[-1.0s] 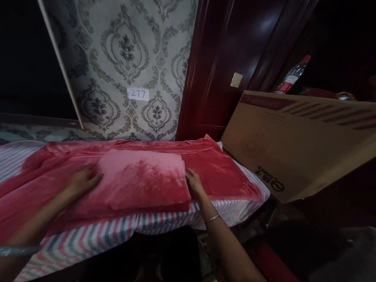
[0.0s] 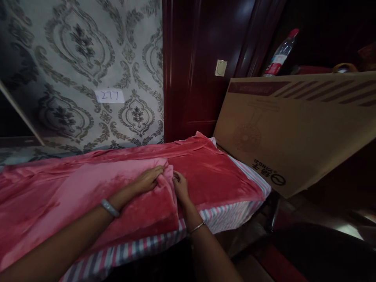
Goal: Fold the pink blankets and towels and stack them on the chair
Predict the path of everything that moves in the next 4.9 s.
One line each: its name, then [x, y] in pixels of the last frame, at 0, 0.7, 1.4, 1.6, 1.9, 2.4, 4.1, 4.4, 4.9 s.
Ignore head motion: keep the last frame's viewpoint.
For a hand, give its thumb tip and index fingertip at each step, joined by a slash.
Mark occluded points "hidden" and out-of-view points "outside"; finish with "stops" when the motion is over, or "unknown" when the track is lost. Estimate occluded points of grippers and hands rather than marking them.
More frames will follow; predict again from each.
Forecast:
small folded pink plush blanket: [106, 196] [101, 195] [106, 194] [107, 191] [109, 195] [117, 212] [122, 212] [123, 216] [129, 214]
left hand: [158, 179]/[167, 175] [153, 170]/[152, 170] [149, 168]/[149, 168] [155, 175]/[160, 165] [162, 182]/[165, 169] [146, 186]/[150, 177] [48, 243]/[56, 221] [42, 247]/[58, 226] [61, 233]/[69, 217]
right hand: [172, 178]/[170, 172] [165, 169]/[162, 167] [149, 177]/[147, 171] unknown

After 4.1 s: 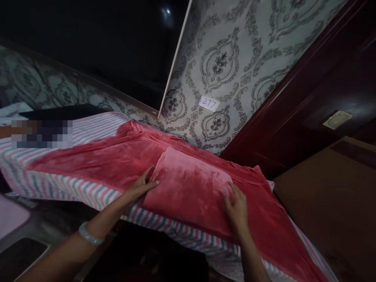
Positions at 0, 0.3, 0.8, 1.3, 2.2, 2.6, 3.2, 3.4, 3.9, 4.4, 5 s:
left hand: [161, 179]/[154, 166] [154, 178]/[154, 170] [157, 176]/[158, 168] [166, 161]/[165, 161] [167, 162]/[172, 159] [159, 157]/[163, 155] [165, 157]/[161, 160] [164, 157]/[163, 159] [172, 156]/[168, 159] [173, 157]/[171, 157] [170, 158]/[163, 161]
right hand: [220, 194]/[223, 184] [154, 213]/[156, 182] [195, 187]/[189, 184] [204, 183]/[193, 182] [216, 167]/[202, 166] [213, 181]/[198, 180] stops

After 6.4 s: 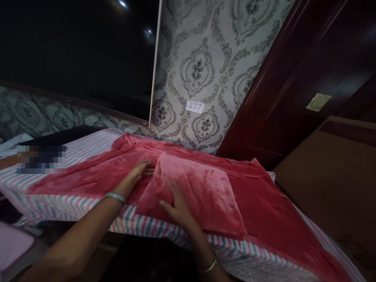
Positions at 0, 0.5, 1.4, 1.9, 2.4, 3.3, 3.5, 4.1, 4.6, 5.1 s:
small folded pink plush blanket: [191, 190] [188, 187] [188, 187] [188, 187] [188, 187] [188, 187] [188, 188] [182, 186] [175, 190] [175, 190]
left hand: [152, 162]/[152, 163] [182, 181]/[180, 166] [184, 166]/[180, 156] [180, 167]/[176, 158] [181, 166]/[177, 158] [166, 185]/[167, 172] [157, 176]/[153, 170] [156, 166]/[153, 157] [184, 224]/[196, 209] [180, 225]/[195, 215]
right hand: [161, 201]/[166, 181] [203, 181]/[204, 171] [211, 171]/[212, 167] [208, 173]/[210, 170] [210, 173]/[212, 169] [221, 198]/[222, 186] [232, 200]/[234, 194] [226, 199]/[227, 187] [204, 190]/[198, 181] [189, 177]/[188, 166]

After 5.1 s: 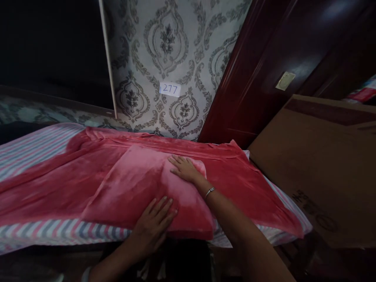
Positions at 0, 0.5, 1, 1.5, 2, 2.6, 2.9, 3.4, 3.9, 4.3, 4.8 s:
left hand: [162, 226]/[178, 211] [170, 228]/[178, 211] [144, 221]/[155, 206] [141, 226]/[151, 209] [142, 226]/[152, 209] [123, 215]/[130, 200] [122, 216]/[129, 201] [125, 215]/[129, 200] [134, 215]/[138, 196] [195, 235]/[202, 220] [188, 229]/[199, 222]
right hand: [170, 170]/[168, 159] [173, 166]/[172, 157] [147, 178]/[141, 168] [151, 164]/[150, 154] [152, 164]/[152, 155] [119, 185]/[114, 173] [128, 163]/[128, 156] [130, 157]/[132, 152] [170, 192]/[165, 180] [183, 188]/[178, 177] [183, 164]/[182, 159]

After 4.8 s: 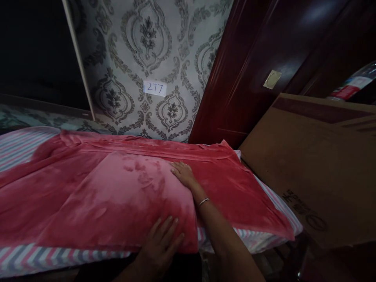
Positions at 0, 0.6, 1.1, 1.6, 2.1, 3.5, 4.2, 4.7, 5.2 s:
left hand: [172, 246]/[183, 237] [149, 247]/[162, 228] [150, 249]/[157, 230] [142, 255]/[156, 232] [115, 239]/[120, 219] [76, 237]/[83, 221] [76, 240]/[85, 220] [110, 212]/[118, 193] [110, 211]/[116, 191]
right hand: [170, 170]/[170, 164] [152, 191]/[145, 179] [155, 172]/[154, 163] [155, 172]/[155, 163] [119, 189]/[117, 175] [103, 171]/[105, 164] [98, 188]/[100, 174] [113, 232]/[118, 205] [166, 226]/[168, 204]

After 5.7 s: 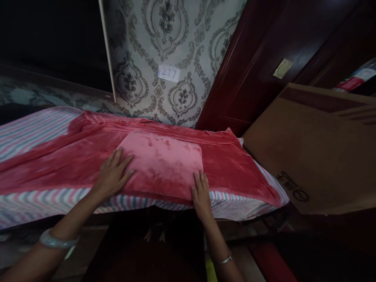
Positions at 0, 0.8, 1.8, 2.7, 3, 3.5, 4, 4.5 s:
left hand: [132, 169]/[131, 156] [183, 202]/[195, 188] [190, 170]/[197, 161] [195, 156]/[199, 150] [191, 165]/[197, 156] [166, 172]/[176, 163] [168, 151]/[172, 144] [162, 156]/[168, 149]
right hand: [192, 186]/[193, 173] [175, 196]/[171, 191] [188, 195]/[184, 183] [189, 197]/[184, 185] [188, 199]/[185, 184] [154, 197]/[150, 185] [153, 199]/[152, 186] [149, 196]/[144, 180]

